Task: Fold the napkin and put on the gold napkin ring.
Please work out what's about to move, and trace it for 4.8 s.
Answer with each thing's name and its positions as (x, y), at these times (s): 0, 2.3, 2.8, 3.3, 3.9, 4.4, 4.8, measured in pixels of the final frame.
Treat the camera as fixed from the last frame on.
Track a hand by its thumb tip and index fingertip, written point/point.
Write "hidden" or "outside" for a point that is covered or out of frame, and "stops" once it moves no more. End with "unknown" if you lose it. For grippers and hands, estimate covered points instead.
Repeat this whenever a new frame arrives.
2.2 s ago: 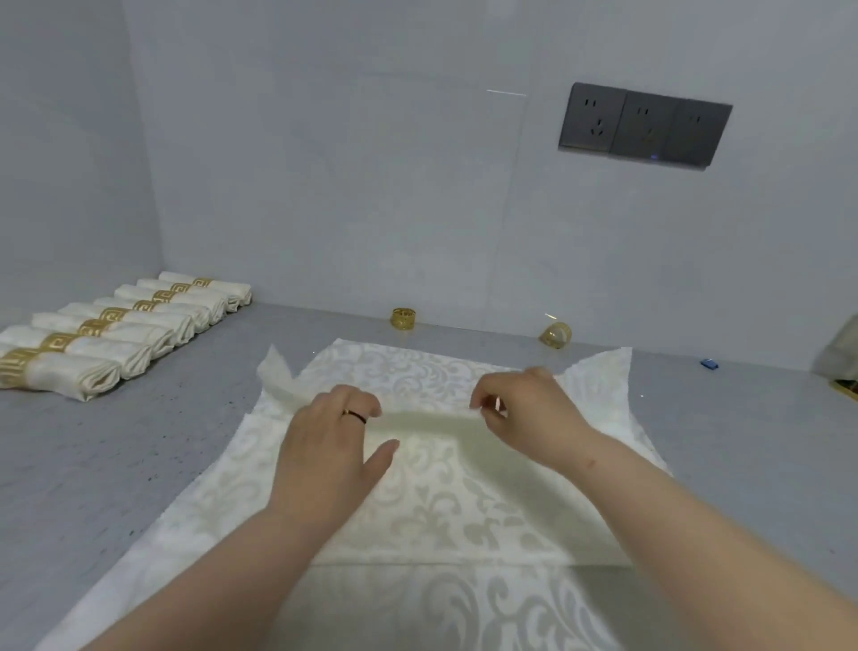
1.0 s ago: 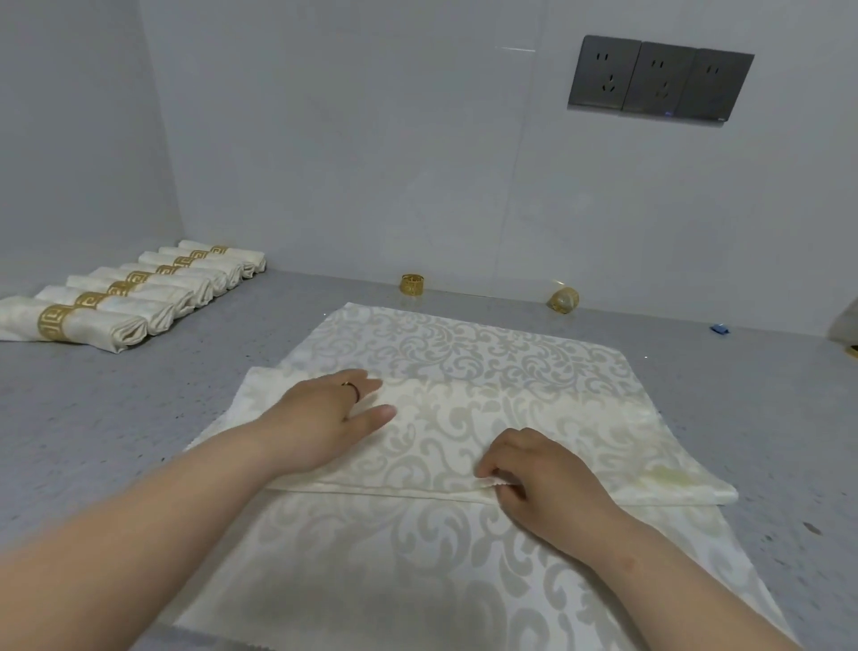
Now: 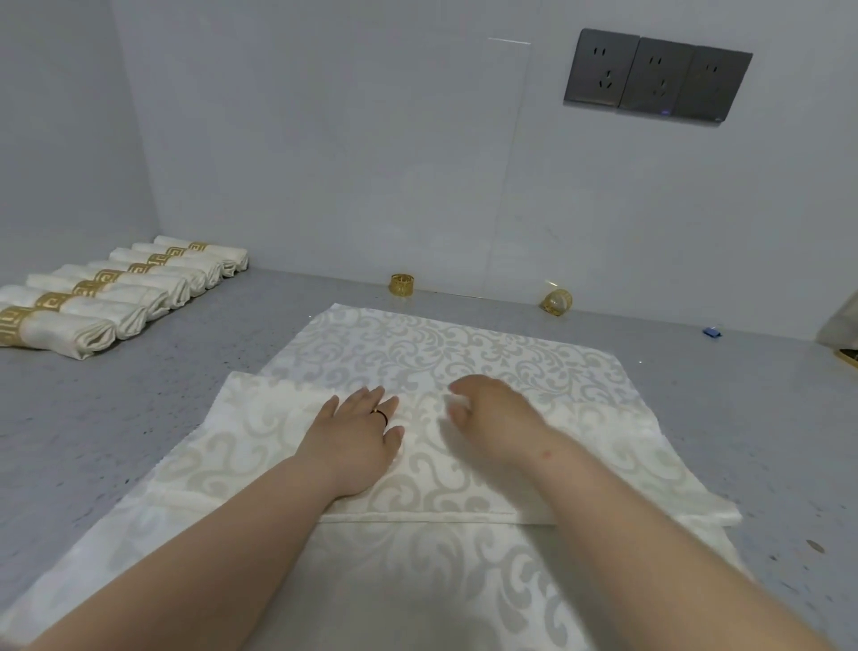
cream patterned napkin: (436, 454) (350, 449) (466, 438) (501, 464) (487, 466) (464, 468) (464, 468)
right hand: (446, 396)/(446, 382) (272, 453)/(274, 419) (496, 337)/(455, 371) (523, 409)/(528, 419) (553, 444)/(564, 408) (469, 485)/(478, 429) (513, 435)/(519, 398)

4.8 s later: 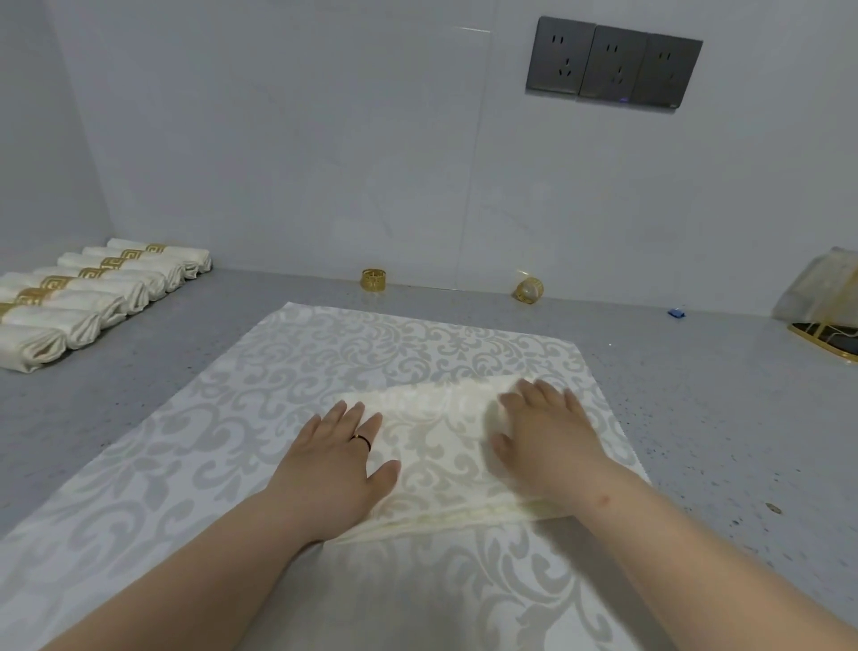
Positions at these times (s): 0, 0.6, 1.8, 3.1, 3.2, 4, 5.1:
cream patterned napkin: (442, 456) (442, 456) (409, 427) (355, 417) (353, 419) stops
left hand: (397, 449)/(378, 396) (403, 486)/(402, 402) (356, 540)/(393, 512) (285, 432)/(244, 478) (289, 429)/(254, 468) (304, 444)/(301, 437) (289, 439)/(269, 440)
right hand: (487, 422)/(493, 386) (485, 413)/(490, 383) (490, 394)/(474, 378) (427, 414)/(419, 409) (424, 411)/(418, 400) (401, 440)/(393, 432) (414, 411)/(423, 408)

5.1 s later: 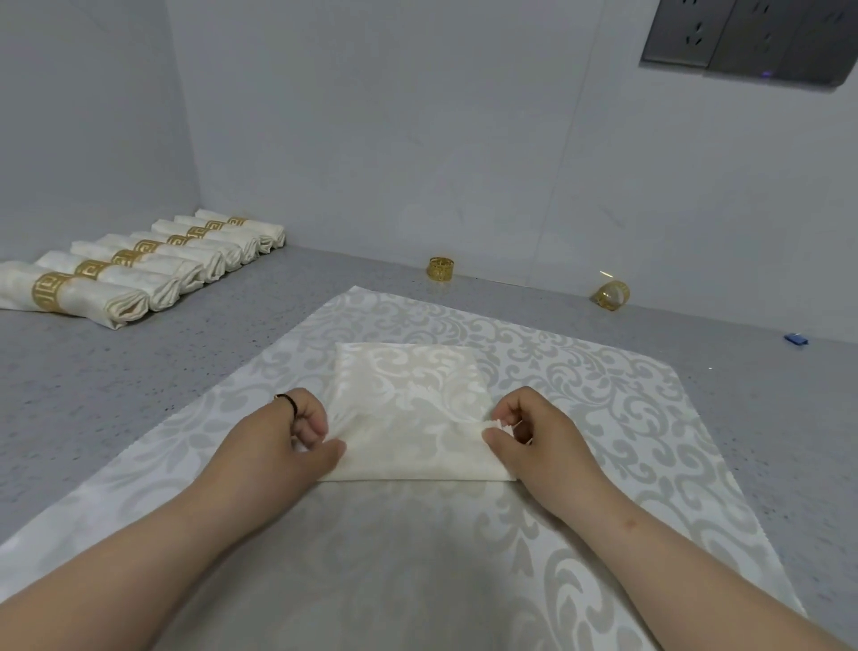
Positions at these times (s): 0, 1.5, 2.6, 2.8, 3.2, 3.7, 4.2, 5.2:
cream patterned napkin: (409, 416) (413, 427) (408, 412) (405, 408) (410, 412) (404, 416) (409, 419) (433, 429)
left hand: (344, 431)/(325, 431) (346, 464)/(334, 479) (351, 414)/(352, 428) (356, 467)/(366, 391) (344, 405)/(354, 393) (349, 403)/(352, 411) (362, 401)/(355, 386) (432, 443)/(447, 419)
right hand: (481, 420)/(492, 419) (491, 457)/(491, 477) (477, 404)/(468, 405) (468, 452)/(457, 394) (482, 412)/(477, 412) (469, 416)/(458, 404) (467, 419)/(449, 411) (458, 430)/(452, 421)

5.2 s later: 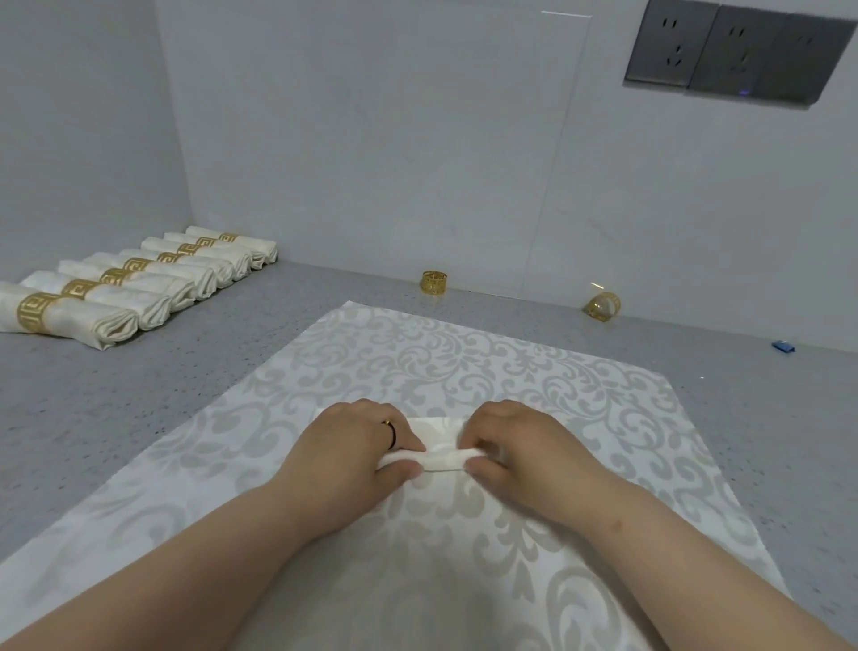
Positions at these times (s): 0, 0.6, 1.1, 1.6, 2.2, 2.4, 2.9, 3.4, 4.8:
cream patterned napkin: (432, 447) (430, 437) (411, 430) (278, 379) (270, 358) (270, 360) (259, 342) (305, 369) (334, 389)
gold napkin ring: (433, 282) (433, 282) (433, 282) (433, 282) (423, 277) (428, 283) (374, 311) (383, 348) (378, 387)
left hand: (431, 462)/(445, 437) (445, 450)/(441, 407) (451, 417)/(455, 396) (326, 346)/(328, 337) (313, 339)/(304, 325) (311, 340)/(306, 327) (311, 319)/(298, 302) (364, 361)/(351, 347) (370, 389)/(368, 349)
right hand: (457, 447)/(450, 438) (454, 420)/(440, 410) (450, 409)/(451, 404) (467, 392)/(460, 394) (439, 288)/(436, 269) (442, 280)/(444, 280) (377, 326)/(380, 331) (378, 373)/(386, 382) (383, 397)/(383, 371)

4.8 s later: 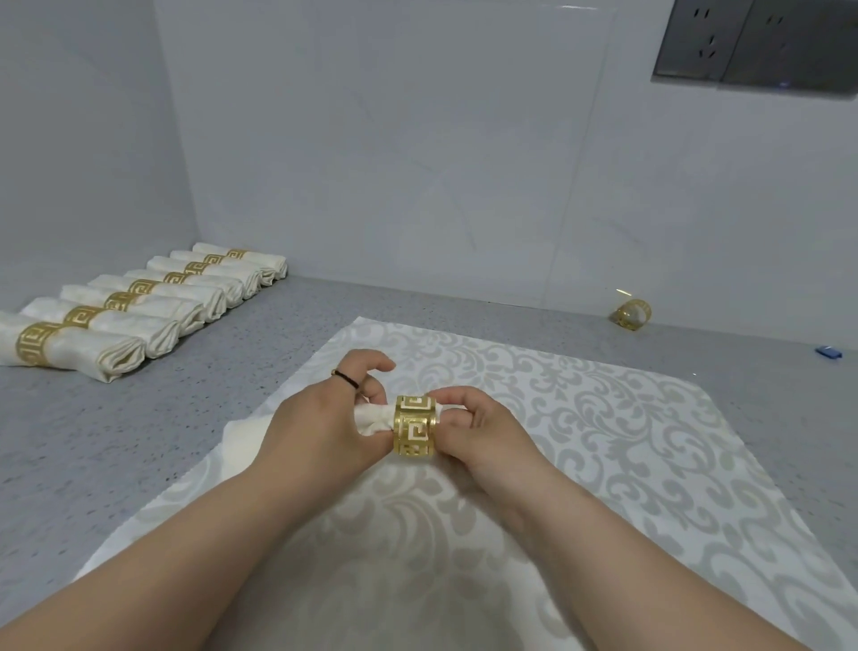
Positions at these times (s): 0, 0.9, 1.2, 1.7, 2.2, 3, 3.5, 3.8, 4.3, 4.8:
cream patterned napkin: (362, 427) (364, 415) (361, 416) (392, 432) (405, 442) (424, 442) stops
gold napkin ring: (414, 425) (364, 412) (357, 417) (387, 436) (404, 442) (455, 443) (440, 447) (439, 447) (440, 448) (431, 446)
left hand: (401, 424)/(400, 382) (393, 427)/(395, 366) (389, 436)/(385, 383) (418, 447)/(408, 410) (441, 474)/(420, 413) (398, 447)/(369, 439) (430, 465)/(439, 393) (428, 469)/(433, 415) (400, 476)/(399, 422) (419, 474)/(405, 431)
right hand: (415, 433)/(414, 403) (435, 410)/(431, 385) (454, 381)/(439, 387) (442, 419)/(436, 409) (437, 470)/(429, 425) (420, 462)/(409, 404) (411, 468)/(410, 403) (407, 476)/(407, 387) (448, 465)/(452, 429) (430, 464)/(429, 416)

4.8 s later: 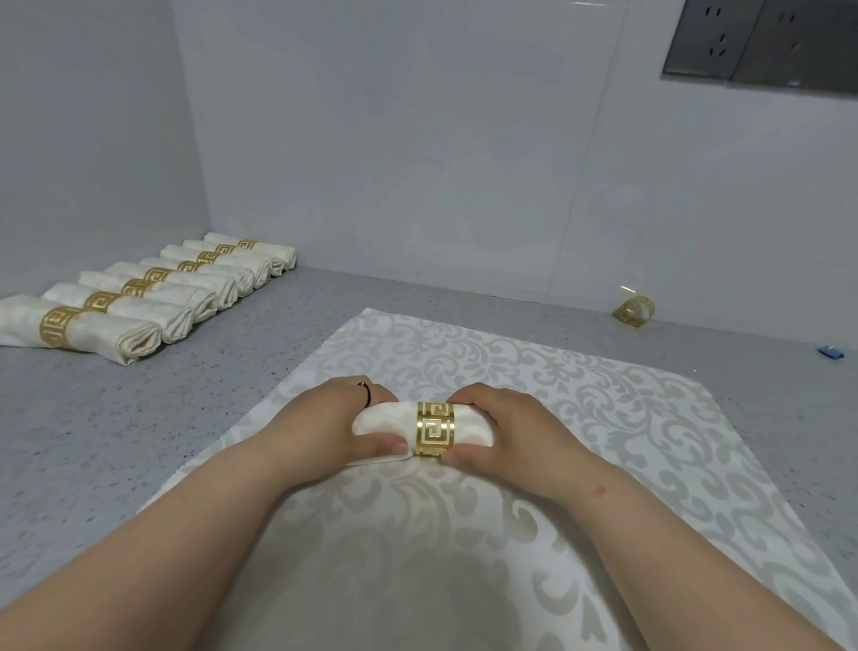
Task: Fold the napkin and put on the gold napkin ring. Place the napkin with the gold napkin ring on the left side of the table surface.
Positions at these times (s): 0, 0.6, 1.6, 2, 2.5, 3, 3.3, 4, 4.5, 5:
cream patterned napkin: (422, 428) (415, 421) (369, 408) (85, 409) outside (10, 345) (8, 349) outside stops
gold napkin ring: (434, 428) (434, 424) (375, 411) (93, 409) outside (1, 344) outside outside stops
white patterned napkin: (440, 470) (440, 470) (440, 470) (440, 470) (440, 470) (440, 470) (440, 470) (440, 470) (443, 434) (431, 443)
left hand: (423, 455)/(410, 415) (351, 428)/(365, 375) (374, 470)/(384, 402) (140, 410)/(102, 337) (3, 395)/outside (35, 355)/outside (40, 374)/outside (199, 608)/(231, 556) (280, 474)/(302, 420) (264, 451)/(283, 425)
right hand: (433, 447)/(433, 402) (459, 439)/(439, 401) (394, 421)/(390, 388) (106, 417)/(144, 383) outside/(37, 354) (44, 358)/(70, 326) (20, 374)/(69, 319) (331, 432)/(359, 381) (341, 439)/(355, 385) outside/(292, 568)

